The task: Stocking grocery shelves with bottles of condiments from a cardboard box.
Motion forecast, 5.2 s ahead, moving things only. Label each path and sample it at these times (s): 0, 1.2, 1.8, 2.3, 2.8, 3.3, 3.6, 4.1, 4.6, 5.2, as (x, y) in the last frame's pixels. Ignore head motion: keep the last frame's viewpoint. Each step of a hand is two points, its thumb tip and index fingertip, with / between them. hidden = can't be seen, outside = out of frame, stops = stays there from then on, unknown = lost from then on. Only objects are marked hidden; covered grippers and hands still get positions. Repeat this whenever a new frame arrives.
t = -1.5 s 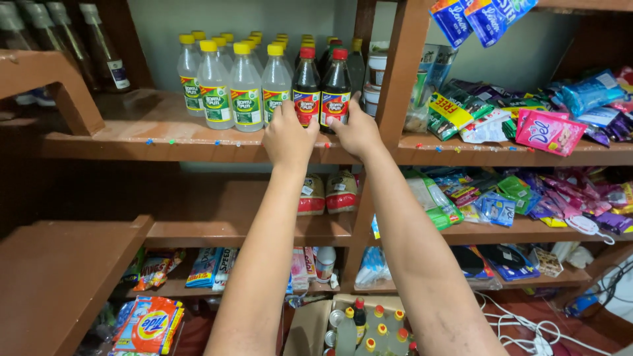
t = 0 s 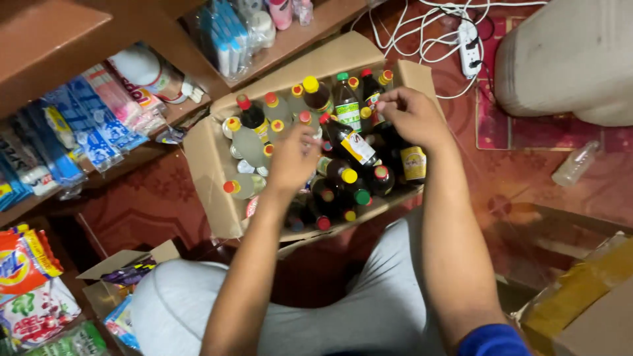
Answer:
dark sauce bottle with red cap and yellow-white swan label: (351, 141) (352, 154) (350, 152) (355, 149) (349, 158) (332, 119) (280, 139) (299, 181) (310, 195) (300, 184)
dark sauce bottle with red cap and red-blue label: (373, 97) (373, 97) (373, 97) (373, 97) (375, 97) (388, 77) (351, 105) (322, 112) (316, 105) (318, 121)
left hand: (317, 140)/(312, 129) (355, 144)/(336, 141) (356, 147)/(328, 133) (341, 151)/(332, 148) (357, 148)/(343, 151) (334, 127)/(319, 107) (276, 128)/(273, 107) (311, 194)/(293, 167) (313, 194)/(304, 173) (299, 176)/(277, 142)
right hand: (379, 102)/(377, 99) (400, 118)/(403, 121) (380, 114)/(385, 106) (369, 129)/(395, 104) (384, 93)/(390, 101) (379, 110)/(374, 80) (356, 115)/(346, 98) (332, 108)/(327, 97) (334, 90)/(330, 82) (332, 114)/(325, 108)

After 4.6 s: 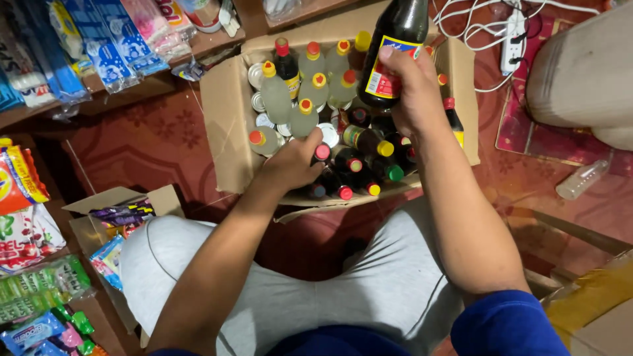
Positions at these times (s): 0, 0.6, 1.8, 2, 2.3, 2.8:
dark sauce bottle with red cap and yellow-white swan label: (322, 164) (325, 148) (238, 112) (181, 107) outside hidden
dark sauce bottle with red cap and red-blue label: (394, 51) (383, 76) (279, 107) (227, 108) outside hidden
left hand: (323, 165)/(319, 140) (321, 140)/(305, 96) (258, 124)/(221, 81) (205, 124)/(147, 68) outside unknown
right hand: (390, 50)/(383, 41) (375, 78)/(365, 72) (294, 112)/(287, 96) (256, 110)/(247, 77) outside unknown

